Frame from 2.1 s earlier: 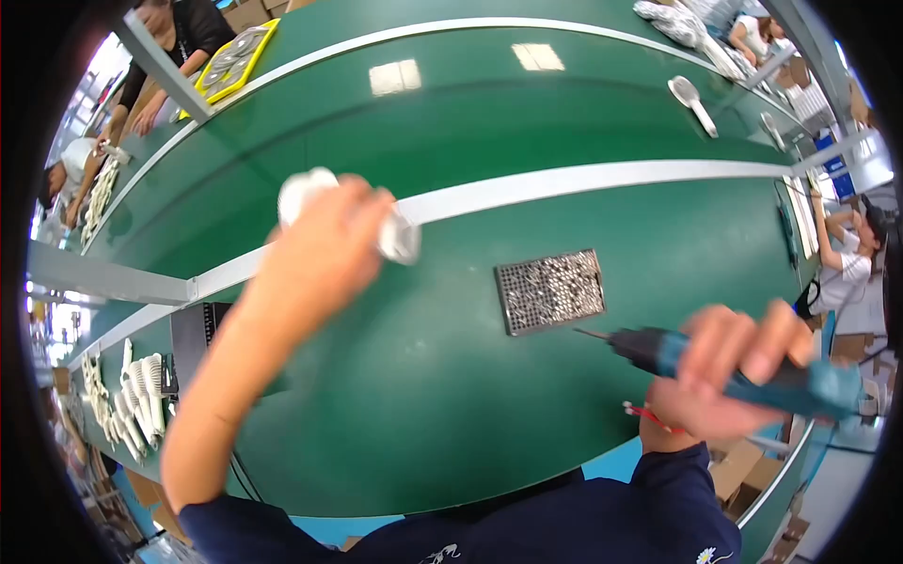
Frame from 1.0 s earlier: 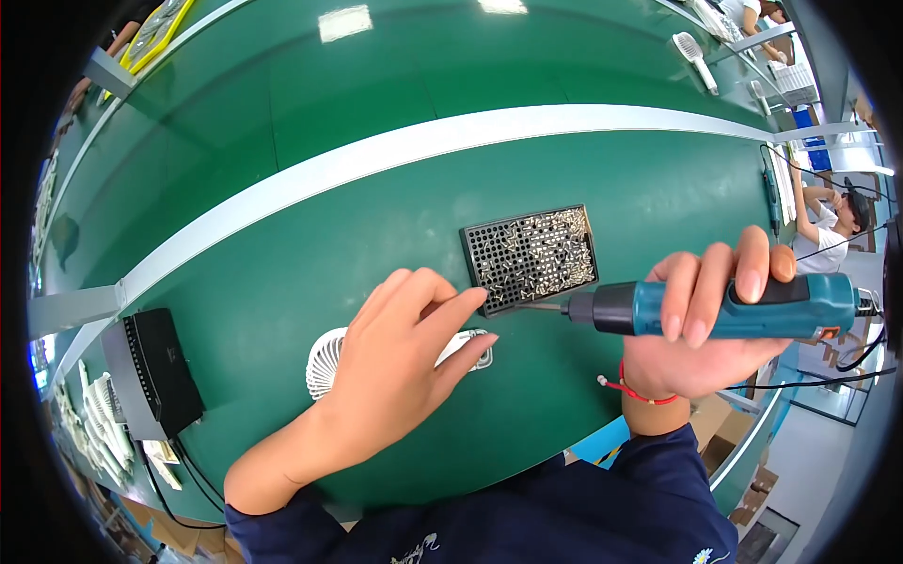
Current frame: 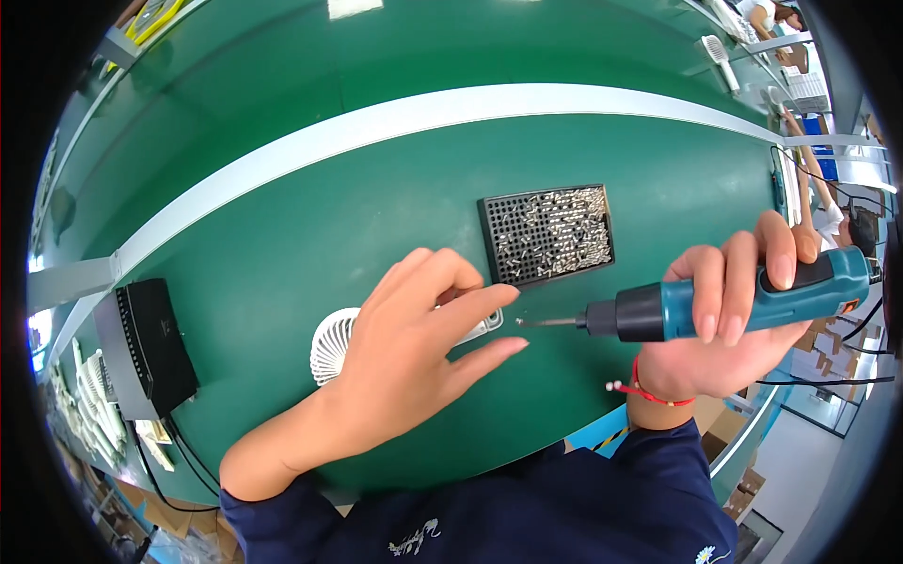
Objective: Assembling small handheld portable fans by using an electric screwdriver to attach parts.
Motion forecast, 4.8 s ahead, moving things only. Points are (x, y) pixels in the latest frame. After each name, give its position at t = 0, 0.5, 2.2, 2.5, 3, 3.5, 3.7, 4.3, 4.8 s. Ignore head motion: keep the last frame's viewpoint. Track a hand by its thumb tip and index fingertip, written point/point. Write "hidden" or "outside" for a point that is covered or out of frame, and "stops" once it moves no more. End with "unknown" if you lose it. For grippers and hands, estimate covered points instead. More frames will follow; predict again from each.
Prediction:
teal electric screwdriver: (727, 300) (684, 357) (674, 357) (690, 298) (714, 321) (711, 321) (704, 304) (669, 387) (675, 374)
left hand: (493, 344)/(509, 294) (482, 332)/(488, 322) (466, 328)/(474, 298) (464, 328)/(470, 300) (482, 328)/(494, 291) (491, 330)/(484, 317) (491, 328)/(484, 316) (474, 332)/(483, 308) (471, 332)/(481, 315)
right hand: (823, 279)/(808, 254) (782, 343)/(717, 346) (734, 377)/(704, 309) (775, 355)/(729, 249) (813, 344)/(796, 274) (815, 320)/(799, 270) (808, 298)/(784, 254) (750, 394)/(685, 357) (759, 385)/(688, 342)

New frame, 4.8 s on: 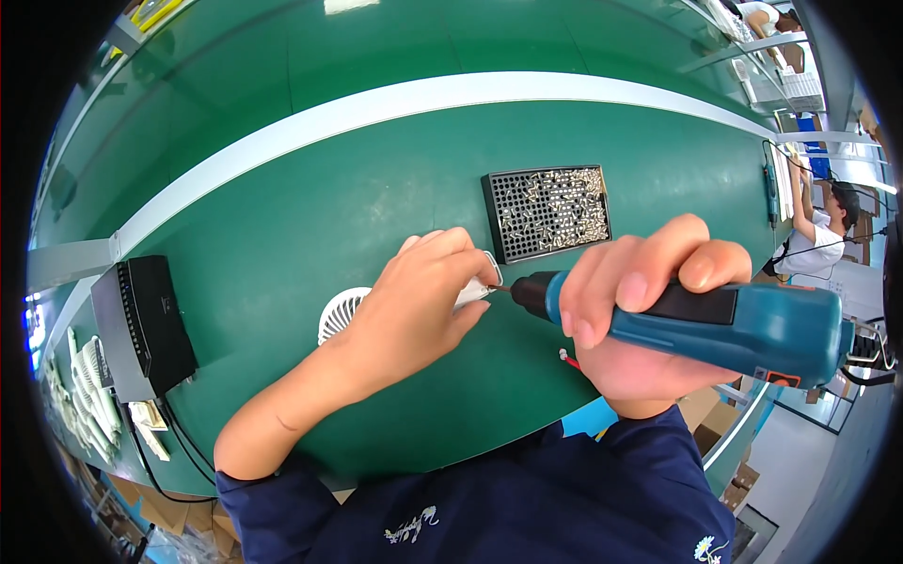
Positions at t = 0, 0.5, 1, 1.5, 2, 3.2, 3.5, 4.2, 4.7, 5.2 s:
teal electric screwdriver: (684, 319) (659, 350) (708, 331) (677, 307) (720, 264) (696, 257) (693, 258) (641, 202) (666, 212) (652, 198)
white handheld fan: (406, 296) (406, 297) (408, 298) (410, 296) (417, 309) (325, 11) (301, 8) outside stops
left hand: (477, 306)/(487, 287) (472, 302)/(485, 287) (474, 302)/(486, 287) (474, 301)/(487, 281) (434, 325)/(446, 266) (295, 64)/(329, 19) (289, 45)/(318, 31) (432, 272)/(424, 218) (454, 255)/(454, 222) (418, 171)/(394, 116)
right hand: (763, 331)/(695, 281) (630, 354)/(632, 320) (797, 355)/(766, 303) (765, 350)/(701, 279) (773, 292)/(757, 240) (736, 266)/(720, 229) (730, 267)/(711, 234) (670, 190)/(653, 175) (698, 191)/(682, 182) (685, 183)/(668, 170)

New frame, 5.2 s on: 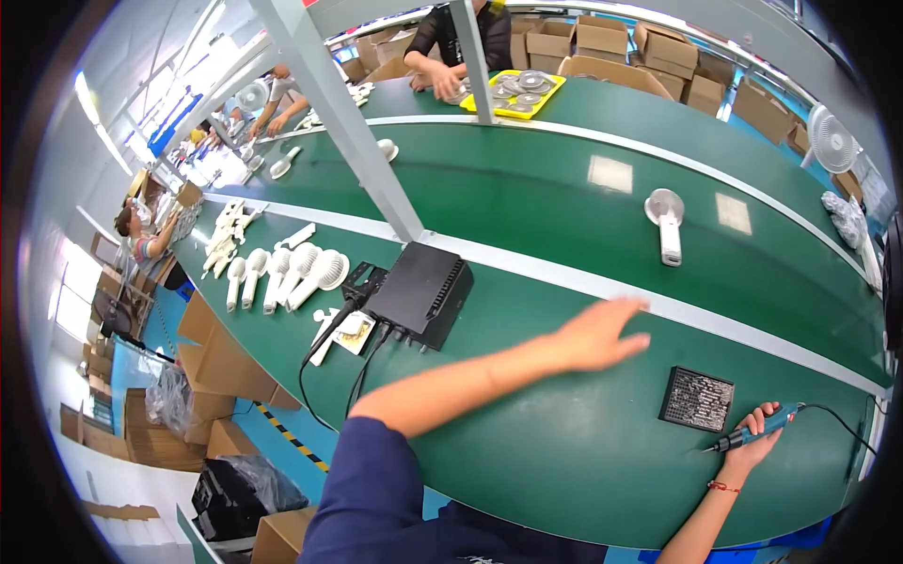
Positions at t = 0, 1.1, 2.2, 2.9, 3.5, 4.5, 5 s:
teal electric screwdriver: (758, 426) (750, 435) (759, 444) (734, 409) (727, 430) (724, 441) (716, 430)
white handheld fan: (384, 151) hidden (577, 404) (587, 395) (576, 401) stops
right hand: (785, 417)/(776, 404) (772, 422)/(763, 405) (800, 466)/(792, 421) (791, 415)/(768, 372) (788, 428)/(761, 389) (786, 453)/(754, 407) (762, 460)/(732, 395)

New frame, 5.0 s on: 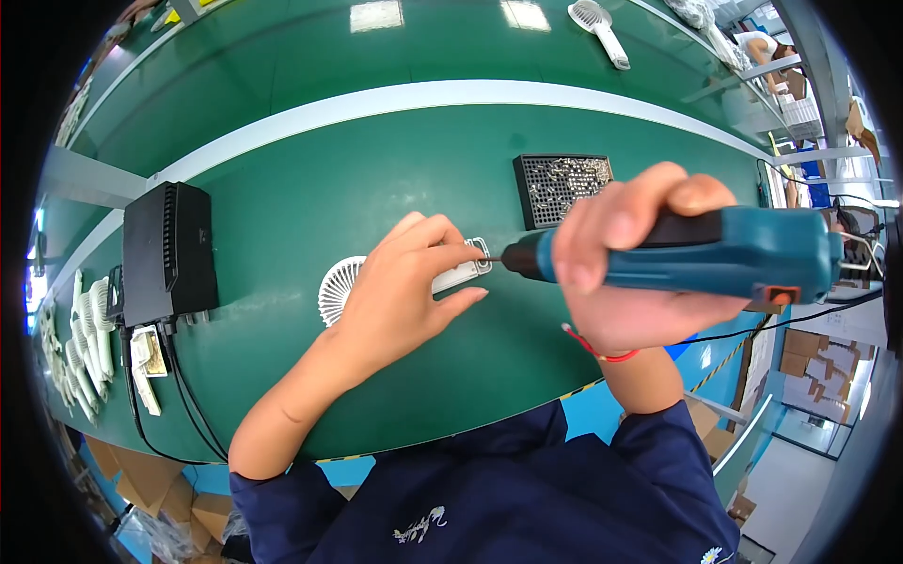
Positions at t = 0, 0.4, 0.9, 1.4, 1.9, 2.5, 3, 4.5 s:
teal electric screwdriver: (674, 254) (629, 219) (654, 212) (684, 205) (714, 244) (684, 241) (644, 288) (650, 268)
left hand: (472, 290)/(477, 263) (457, 282)/(466, 247) (456, 281)/(466, 245) (458, 284)/(468, 247) (492, 285)/(496, 245) (490, 300)/(495, 288) (469, 295)/(480, 265) (453, 287)/(464, 256)
right hand: (766, 288)/(694, 190) (717, 254)/(590, 155) (753, 247)/(644, 141) (751, 232)/(693, 160) (800, 266)/(776, 194) (776, 244)/(707, 196) (708, 320)/(607, 242) (737, 305)/(659, 216)

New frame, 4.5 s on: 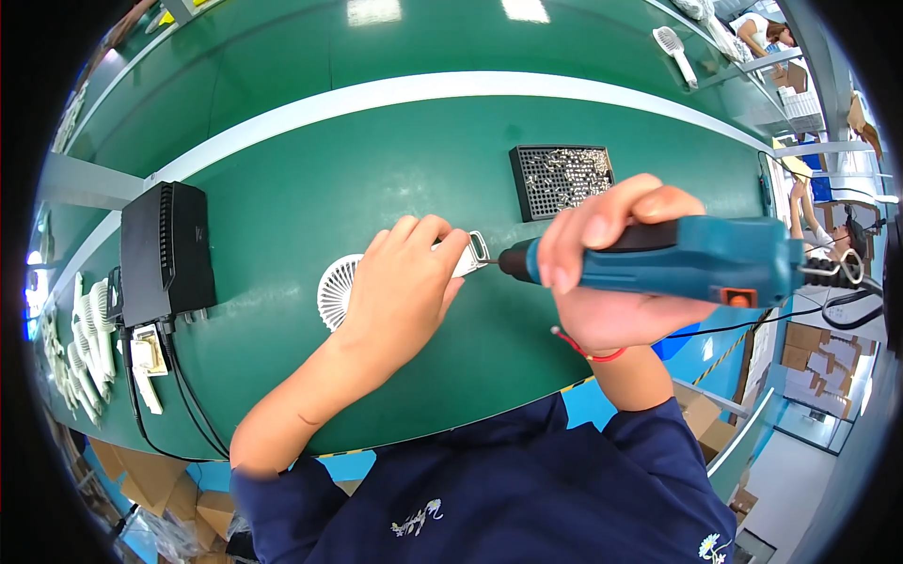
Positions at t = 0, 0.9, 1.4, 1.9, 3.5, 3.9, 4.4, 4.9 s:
teal electric screwdriver: (649, 259) (624, 276) (708, 240) (572, 273) (540, 272) stops
white handheld fan: (401, 274) (404, 276) (409, 274) (570, 281) (712, 286) (785, 297) hidden (867, 169)
left hand: (451, 279)/(461, 248) (453, 280)/(458, 252) (449, 282)/(461, 241) (476, 298)/(503, 248) (438, 232)/(458, 213) (439, 220)/(464, 202) (434, 229)/(480, 196) (400, 176)/(443, 122)
right hand: (739, 298)/(657, 206) (695, 301)/(554, 243) (784, 260)/(755, 196) (547, 269)/(537, 252) (518, 261)/(512, 257) stops

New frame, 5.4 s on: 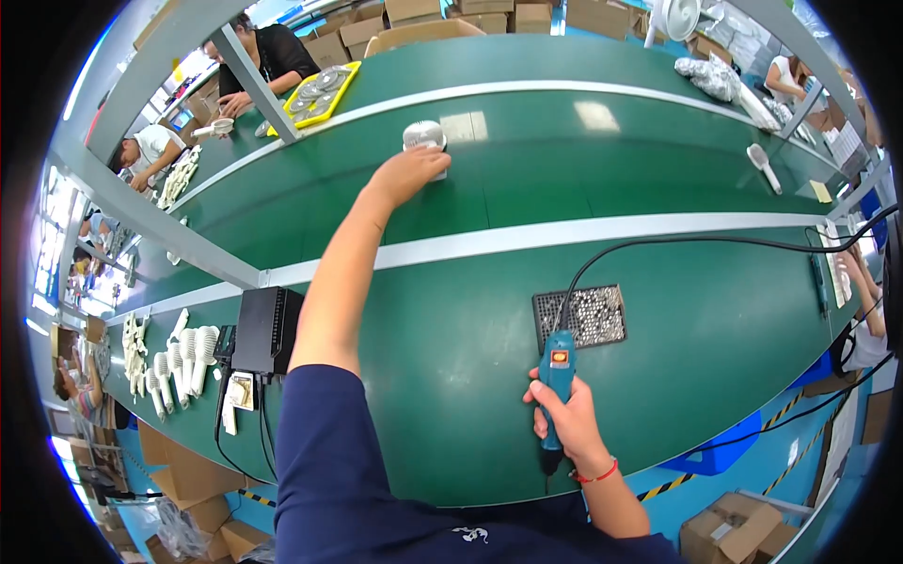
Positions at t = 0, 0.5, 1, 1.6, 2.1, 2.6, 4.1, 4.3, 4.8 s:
teal electric screwdriver: (556, 392) (565, 393) (575, 387) (572, 389) (624, 370) (671, 349) (671, 298) stops
white handheld fan: (427, 148) (399, 170) stops
left hand: (425, 171)/(446, 163) (424, 245)/(415, 224) (412, 246)/(405, 235) (413, 247)/(411, 238) (407, 248)/(404, 235) (410, 250)/(409, 238) (530, 341)/(540, 320) (532, 340)/(539, 316) (535, 359)/(538, 327)
right hand: (536, 386)/(533, 376) (552, 376)/(551, 369) (564, 366)/(561, 360) (564, 368)/(560, 361) unknown

